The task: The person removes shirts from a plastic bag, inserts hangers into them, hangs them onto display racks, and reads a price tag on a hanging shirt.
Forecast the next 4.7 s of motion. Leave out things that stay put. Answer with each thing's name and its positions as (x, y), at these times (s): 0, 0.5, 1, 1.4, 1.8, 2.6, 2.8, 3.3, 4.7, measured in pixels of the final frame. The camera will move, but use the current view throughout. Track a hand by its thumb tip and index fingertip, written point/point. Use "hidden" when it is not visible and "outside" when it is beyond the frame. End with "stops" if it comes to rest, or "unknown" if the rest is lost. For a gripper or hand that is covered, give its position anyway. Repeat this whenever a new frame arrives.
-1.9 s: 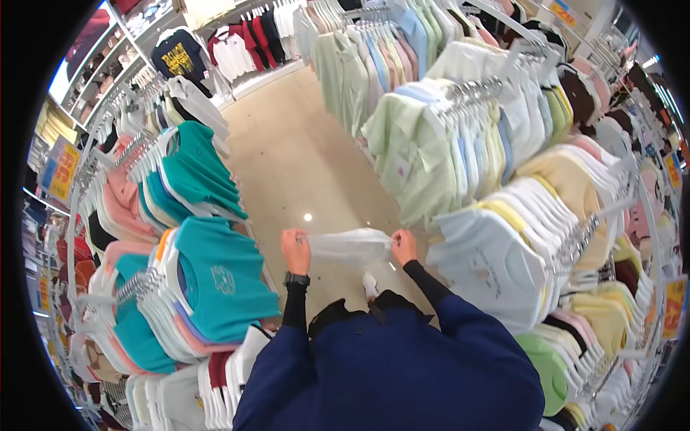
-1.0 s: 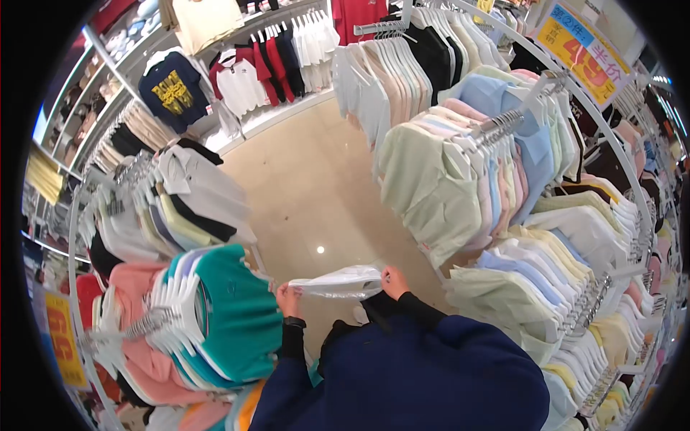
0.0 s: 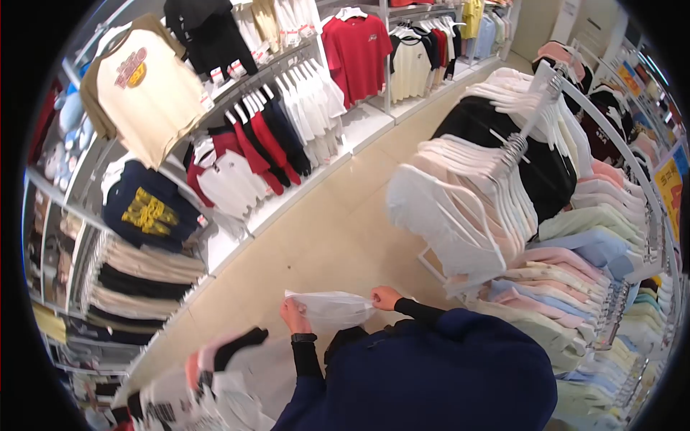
translucent plastic bag: (332, 309) (298, 216) (325, 136) (356, 103) (394, 63) (485, 59) (507, 70) (532, 93) (620, 188)
left hand: (289, 296)/(292, 300) (268, 195)/(270, 193) (308, 114)/(310, 113) (340, 84)/(342, 85) (405, 48)/(407, 51) (488, 67)/(486, 68) (511, 74)/(508, 75) (538, 94)/(534, 95) (628, 201)/(632, 205)
right hand: (373, 303)/(374, 300) (338, 222)/(340, 220) (354, 150)/(357, 151) (377, 122)/(382, 124) (411, 91)/(409, 94) (489, 67)/(487, 70) (512, 74)/(510, 75) (529, 99)/(526, 100) (593, 159)/(597, 163)

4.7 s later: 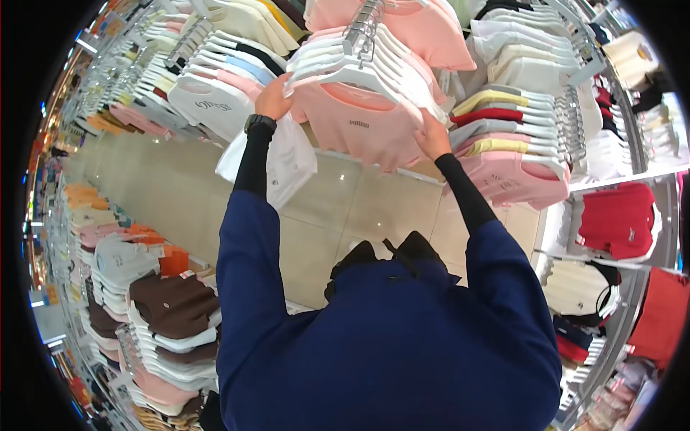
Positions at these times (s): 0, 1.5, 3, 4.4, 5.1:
translucent plastic bag: (282, 159) (307, 166) (283, 214) (288, 195) (289, 191)
pink T-shirt with small dark print and price tag: (359, 125) (364, 135) (340, 138) (342, 132) (343, 132)
left hand: (292, 95)/(290, 76) (299, 159)/(287, 145) (296, 206)/(301, 204) (302, 205)/(302, 199) (301, 205)/(300, 199)
right hand: (417, 130)/(418, 109) (380, 166)/(379, 178) (319, 189)/(319, 177) (342, 176)/(337, 168) (334, 187)/(337, 167)

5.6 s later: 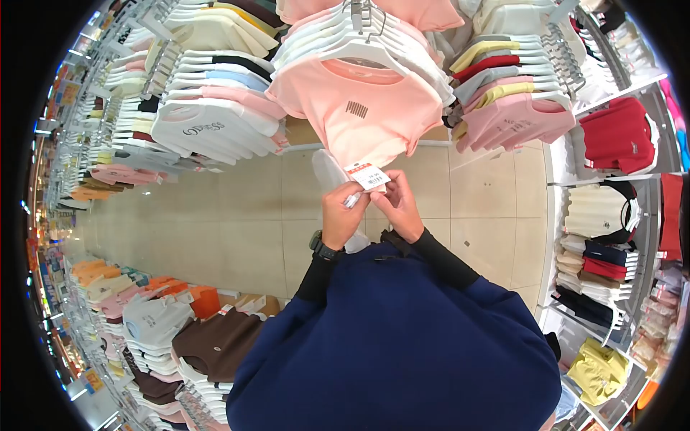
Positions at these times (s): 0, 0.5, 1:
right hand: (373, 194)/(379, 179) (375, 198)/(379, 186) (396, 178)/(391, 175)

